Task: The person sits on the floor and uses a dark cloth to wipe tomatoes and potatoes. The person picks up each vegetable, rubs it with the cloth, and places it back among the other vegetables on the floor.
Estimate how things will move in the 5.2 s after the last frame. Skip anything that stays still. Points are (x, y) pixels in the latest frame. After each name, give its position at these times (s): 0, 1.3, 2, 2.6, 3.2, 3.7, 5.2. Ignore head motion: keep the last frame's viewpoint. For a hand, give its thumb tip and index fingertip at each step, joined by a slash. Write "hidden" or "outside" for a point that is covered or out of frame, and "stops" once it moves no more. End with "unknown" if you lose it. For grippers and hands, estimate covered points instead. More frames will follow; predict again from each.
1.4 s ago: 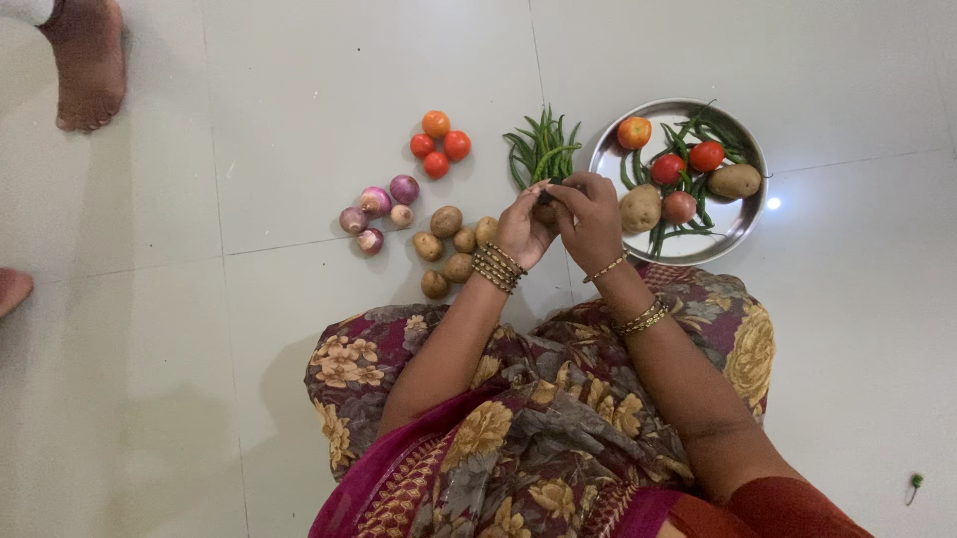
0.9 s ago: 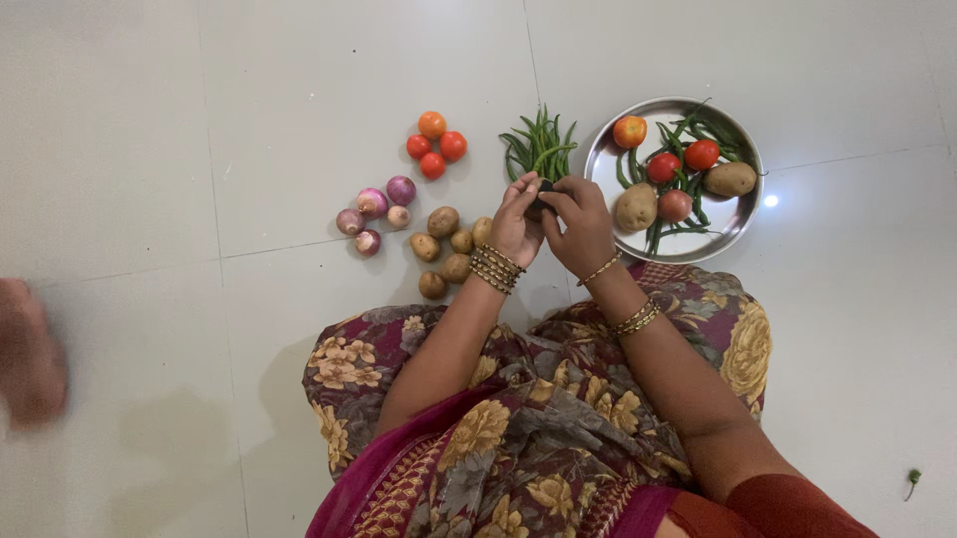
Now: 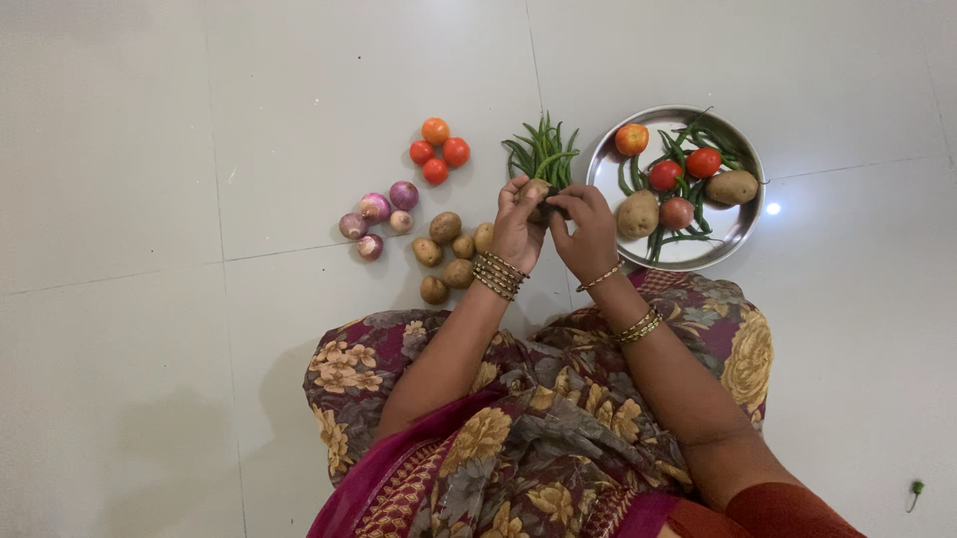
brown potato: (535, 196) (526, 199) (527, 203) (531, 203) (553, 221) (528, 199) (551, 212)
small dark cloth: (544, 209) (538, 212) (544, 210) (541, 214) (569, 206) (536, 215) (567, 200)
left hand: (530, 191)/(524, 179) (528, 191)/(528, 185) (512, 190)/(517, 184) (524, 195)/(530, 189) (561, 217)/(547, 198) (523, 193)/(525, 182) (541, 199)/(533, 186)
right hand: (555, 213)/(554, 199) (548, 214)/(545, 199) (551, 214)/(549, 200) (547, 222)/(543, 207) (570, 196)/(564, 195) (541, 218)/(540, 201) (572, 187)/(564, 199)

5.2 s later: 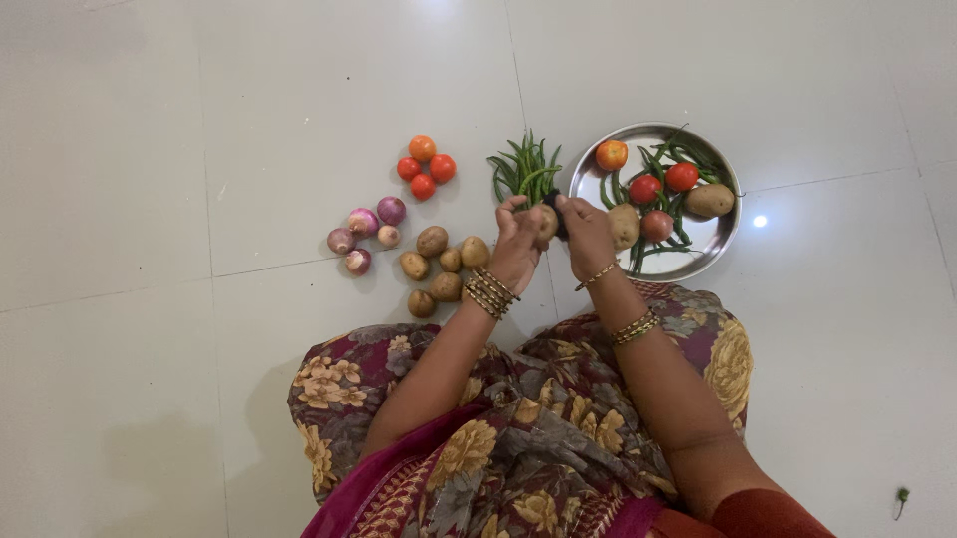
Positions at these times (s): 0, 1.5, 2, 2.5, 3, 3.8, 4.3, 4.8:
brown potato: (541, 223) (542, 224) (520, 205) (530, 207) (536, 220) (512, 202) (526, 211) (536, 221)
small dark cloth: (556, 211) (564, 207) (520, 222) (530, 224) (546, 201) (520, 228) (535, 230) (578, 200)
left hand: (532, 209)/(523, 198) (530, 208)/(536, 200) (502, 196)/(514, 186) (507, 196)/(534, 192) (542, 209)/(535, 197) (498, 196)/(504, 188) (521, 202)/(533, 196) (537, 213)/(529, 200)
right hand: (562, 199)/(554, 209) (563, 208)/(557, 197) (529, 232)/(522, 221) (531, 228)/(528, 217) (555, 204)/(555, 201) (529, 236)/(525, 224) (543, 222)/(541, 210) (586, 196)/(585, 195)

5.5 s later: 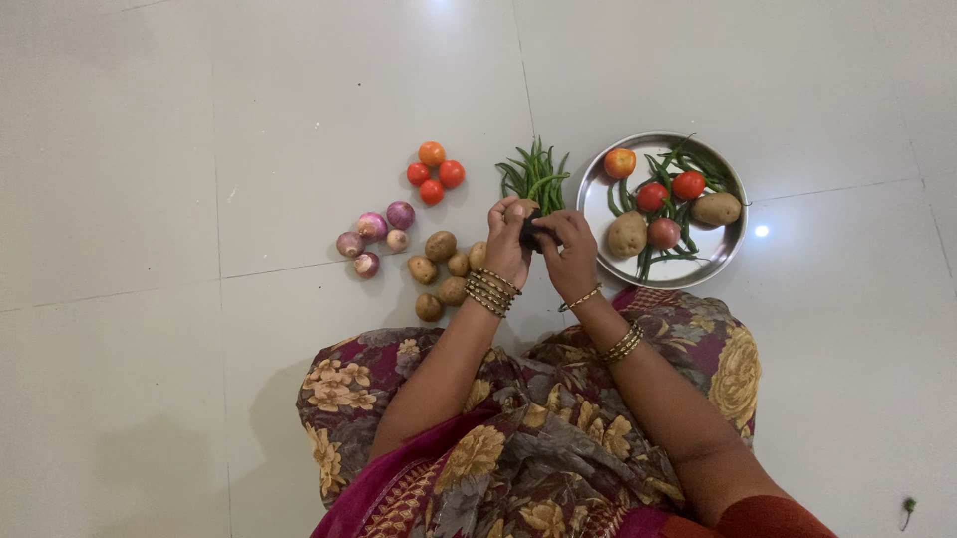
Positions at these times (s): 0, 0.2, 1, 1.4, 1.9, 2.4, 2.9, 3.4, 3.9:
brown potato: (523, 212) (527, 217) (526, 216) (525, 216) (521, 214) (534, 217) (550, 230) (542, 231) (559, 280)
small dark cloth: (532, 232) (539, 233) (542, 234) (534, 232) (530, 234) (537, 230) (562, 207) (564, 224) (544, 273)
left hand: (517, 208)/(515, 200) (529, 210)/(524, 199) (526, 208)/(524, 199) (517, 206)/(518, 197) (513, 207)/(515, 199) (518, 212)/(530, 204) (560, 229)/(542, 207) (533, 218)/(537, 210) (326, 320)/(320, 295)
right hand: (540, 234)/(538, 221) (549, 227)/(548, 215) (548, 229)/(548, 218) (542, 229)/(541, 217) (539, 232)/(538, 223) (550, 230)/(544, 217) (569, 205)/(570, 203) (559, 221)/(554, 217) (568, 257)/(554, 257)

